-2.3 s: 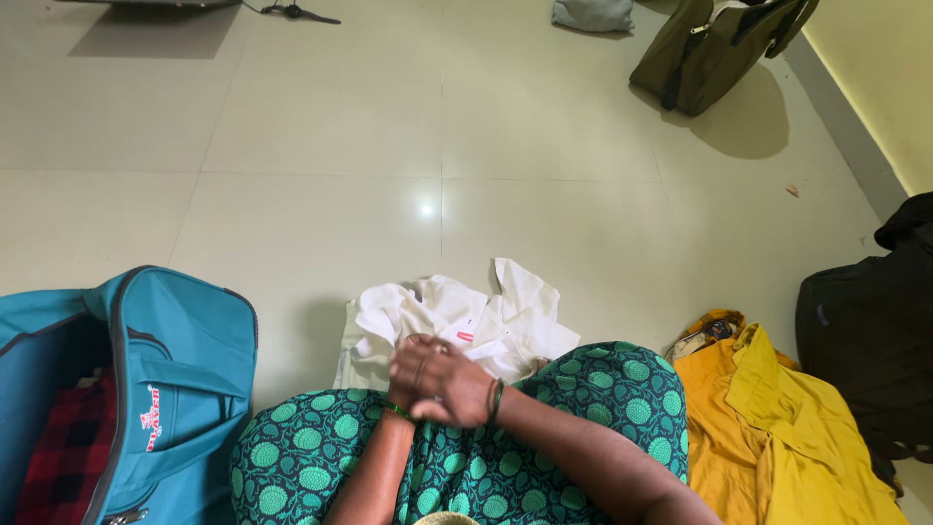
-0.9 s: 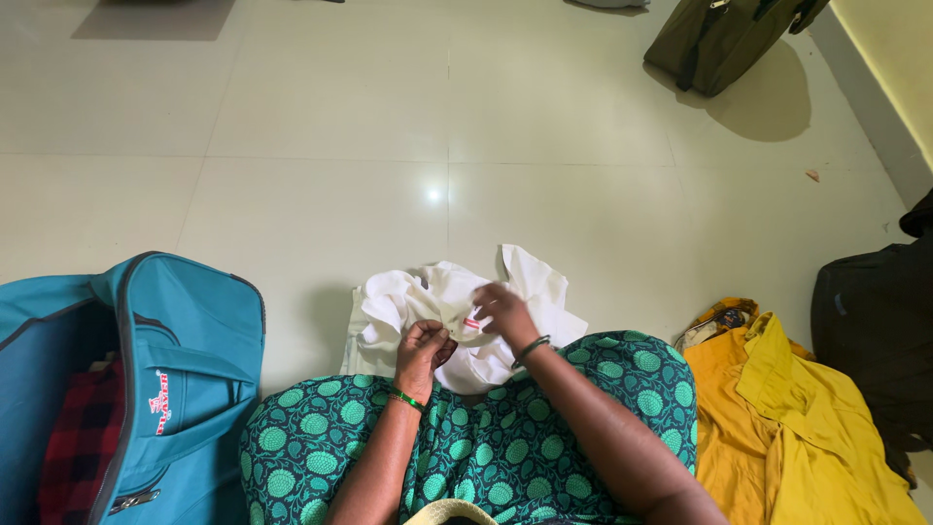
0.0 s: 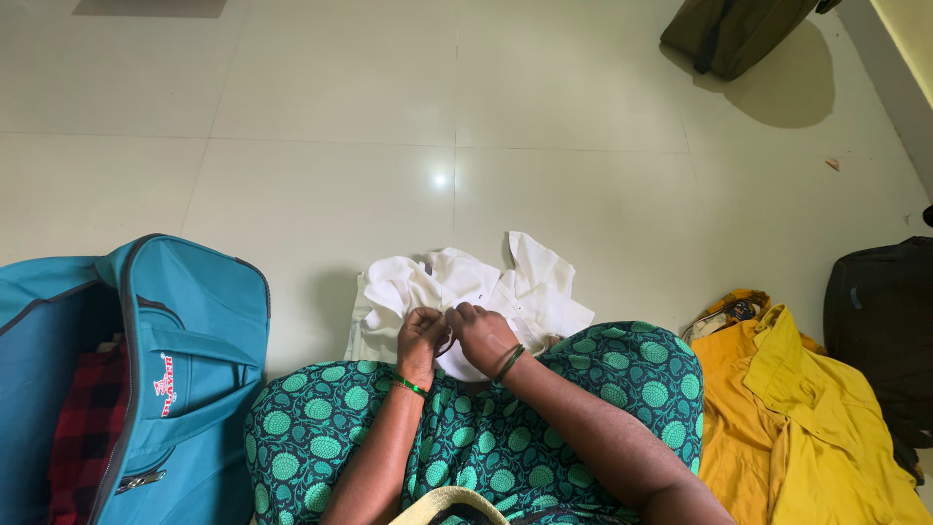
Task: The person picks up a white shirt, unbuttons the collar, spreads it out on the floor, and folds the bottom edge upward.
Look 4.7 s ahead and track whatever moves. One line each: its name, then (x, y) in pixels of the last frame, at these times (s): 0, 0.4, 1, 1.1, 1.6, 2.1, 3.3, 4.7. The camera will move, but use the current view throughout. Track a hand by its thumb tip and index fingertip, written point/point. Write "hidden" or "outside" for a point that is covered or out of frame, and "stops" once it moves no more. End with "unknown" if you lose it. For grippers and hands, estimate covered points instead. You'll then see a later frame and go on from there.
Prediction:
left hand: (444, 318)/(437, 318) (448, 322)/(443, 315) (449, 317)/(443, 303) (460, 328)/(454, 305) (435, 320)/(436, 308) (403, 304)/(400, 292) (412, 273)/(409, 259) (408, 299)/(406, 292)
right hand: (459, 331)/(456, 322) (451, 322)/(462, 320) (486, 317)/(484, 315) (486, 319)/(485, 317) (486, 331)/(485, 325) (505, 326)/(498, 323) (453, 327)/(446, 293) (444, 317)/(430, 284)

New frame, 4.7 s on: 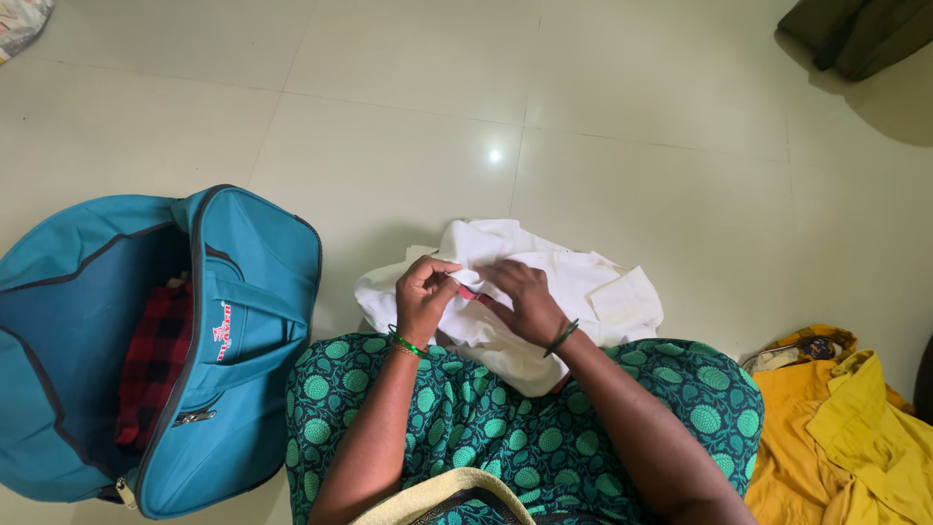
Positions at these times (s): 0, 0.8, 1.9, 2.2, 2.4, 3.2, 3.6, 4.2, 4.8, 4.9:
left hand: (458, 279)/(457, 271) (473, 299)/(474, 287) (486, 308)/(486, 304) (487, 304)/(488, 298) (490, 304)/(489, 297) (487, 300)/(486, 296) (489, 303)/(491, 296) (483, 305)/(478, 301) (478, 292)/(469, 285) (480, 294)/(472, 288)
right hand: (492, 303)/(483, 268) (506, 292)/(509, 289) (492, 312)/(500, 307) (497, 304)/(503, 300) (501, 302)/(505, 299) (502, 304)/(499, 300) (499, 304)/(500, 304) (496, 308)/(498, 305) (529, 273)/(526, 263) (518, 284)/(515, 274)

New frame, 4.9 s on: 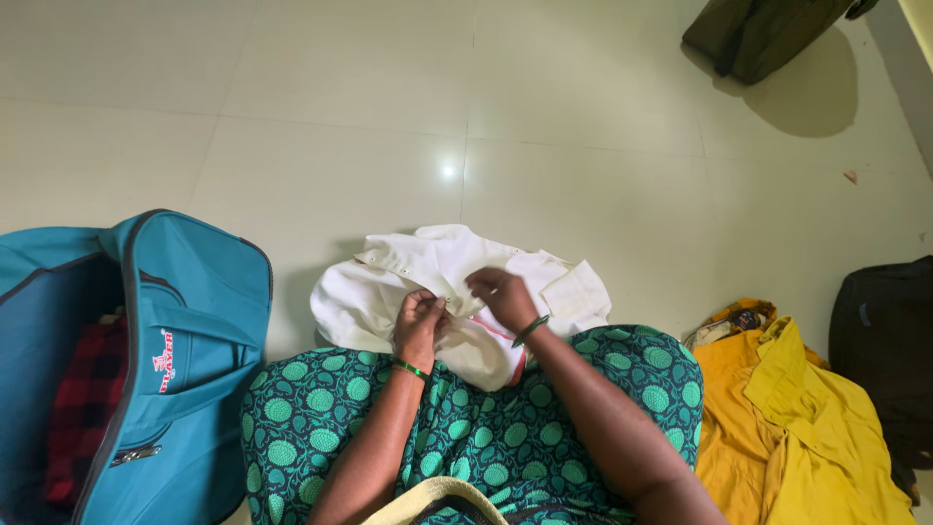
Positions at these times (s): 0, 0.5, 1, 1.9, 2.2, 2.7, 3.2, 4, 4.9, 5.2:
left hand: (441, 301)/(433, 296) (450, 308)/(441, 298) (440, 305)/(431, 296) (444, 307)/(443, 310) (435, 296)/(433, 296) (470, 322)/(467, 314) (464, 310)/(474, 304) (460, 323)/(446, 299) (410, 284)/(408, 279) (411, 283)/(407, 278)
right hand: (477, 287)/(473, 278) (455, 308)/(461, 305) (457, 303)/(456, 290) (477, 303)/(470, 289) (472, 320)/(467, 310) (430, 335)/(419, 305) (481, 277)/(453, 277) (478, 317)/(474, 303) (511, 302)/(507, 285) (570, 227)/(546, 203)

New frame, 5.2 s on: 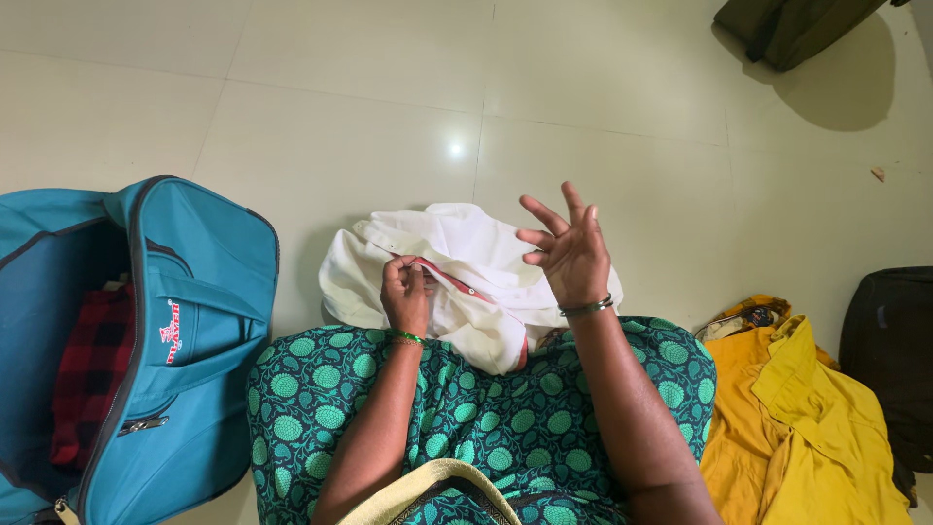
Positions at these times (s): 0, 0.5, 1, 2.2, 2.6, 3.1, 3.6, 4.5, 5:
left hand: (418, 266)/(414, 260) (474, 300)/(478, 292) (468, 308)/(473, 304) (454, 305)/(453, 304) (464, 299)/(463, 296) (466, 299)/(462, 292) (465, 294)/(462, 290) stops
right hand: (588, 217)/(563, 192) (487, 279)/(493, 258) (483, 277)/(481, 262) (479, 293)/(489, 290) (473, 300)/(480, 297) (469, 305)/(475, 300) (475, 295)/(482, 293) stops

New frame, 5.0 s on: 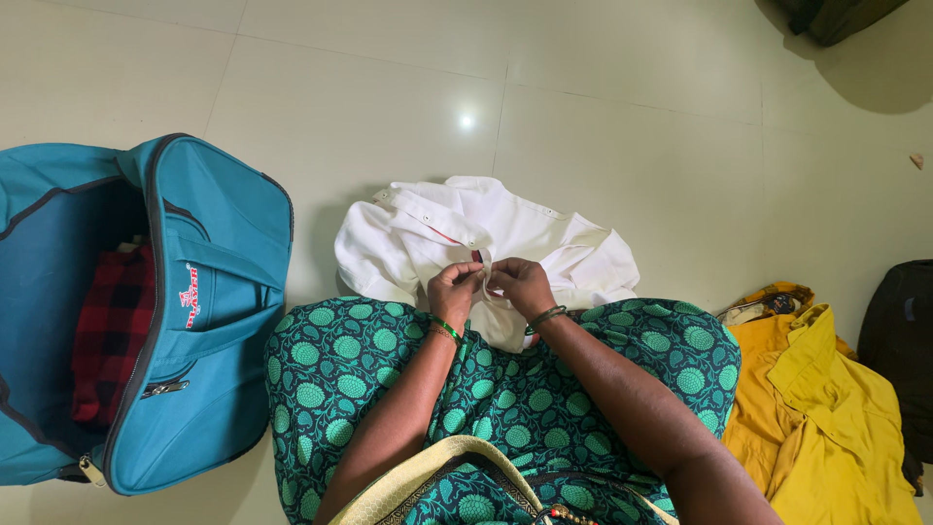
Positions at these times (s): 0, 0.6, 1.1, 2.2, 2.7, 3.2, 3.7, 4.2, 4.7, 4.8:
white shirt with red trim: (485, 254) (480, 255) (479, 254) (480, 256) (478, 256) (478, 262) (479, 265) (477, 262) (470, 265) (469, 268)
left hand: (483, 271)/(481, 266) (482, 271)/(479, 268) (476, 268)/(464, 262) (450, 253)/(427, 230) (436, 252)/(418, 231) (401, 247)/(378, 229) (422, 258)/(409, 237) (416, 254)/(407, 247) (424, 262)/(406, 249) (423, 267)/(403, 254)
right hand: (492, 276)/(491, 273) (485, 277)/(488, 270) (484, 273)/(485, 270) (541, 270)/(540, 258) (495, 305)/(500, 291) (565, 328)/(561, 319) (471, 283)/(455, 254) (521, 292)/(519, 284) (483, 293)/(484, 287) (478, 312)/(476, 286)

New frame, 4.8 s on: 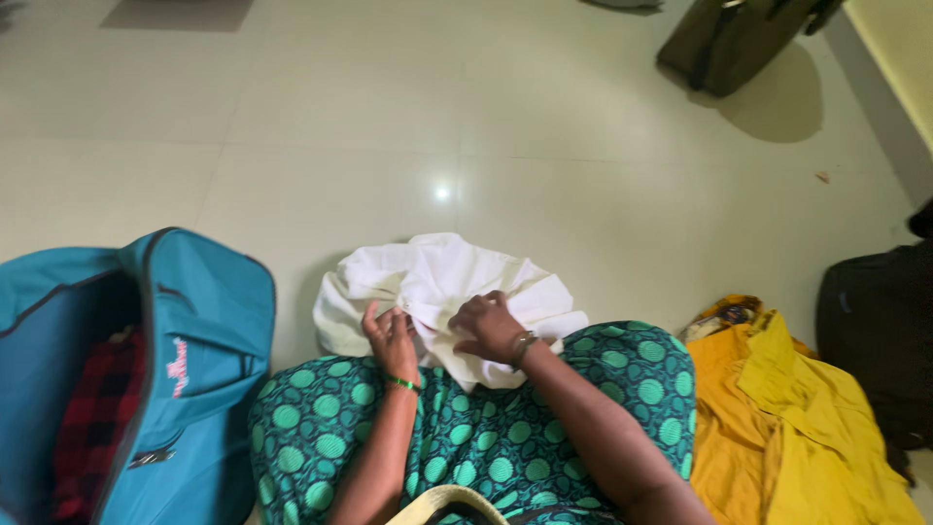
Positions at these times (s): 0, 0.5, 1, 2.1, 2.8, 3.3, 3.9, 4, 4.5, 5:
left hand: (402, 308)/(383, 297) (469, 331)/(466, 325) (446, 341)/(448, 336) (447, 331)/(449, 327) (456, 320)/(457, 322) (456, 318)/(458, 317) (454, 320)/(453, 314) (453, 319)/(452, 312) (446, 323)/(441, 322) (447, 317)/(440, 311)
right hand: (457, 347)/(453, 321) (475, 305)/(477, 302) (474, 317)/(474, 314) (475, 313)/(477, 313) (464, 322)/(466, 316) (464, 321)/(468, 317) (462, 321)/(465, 318) (460, 321)/(464, 315) (459, 324)/(463, 322) (454, 320)/(455, 319)

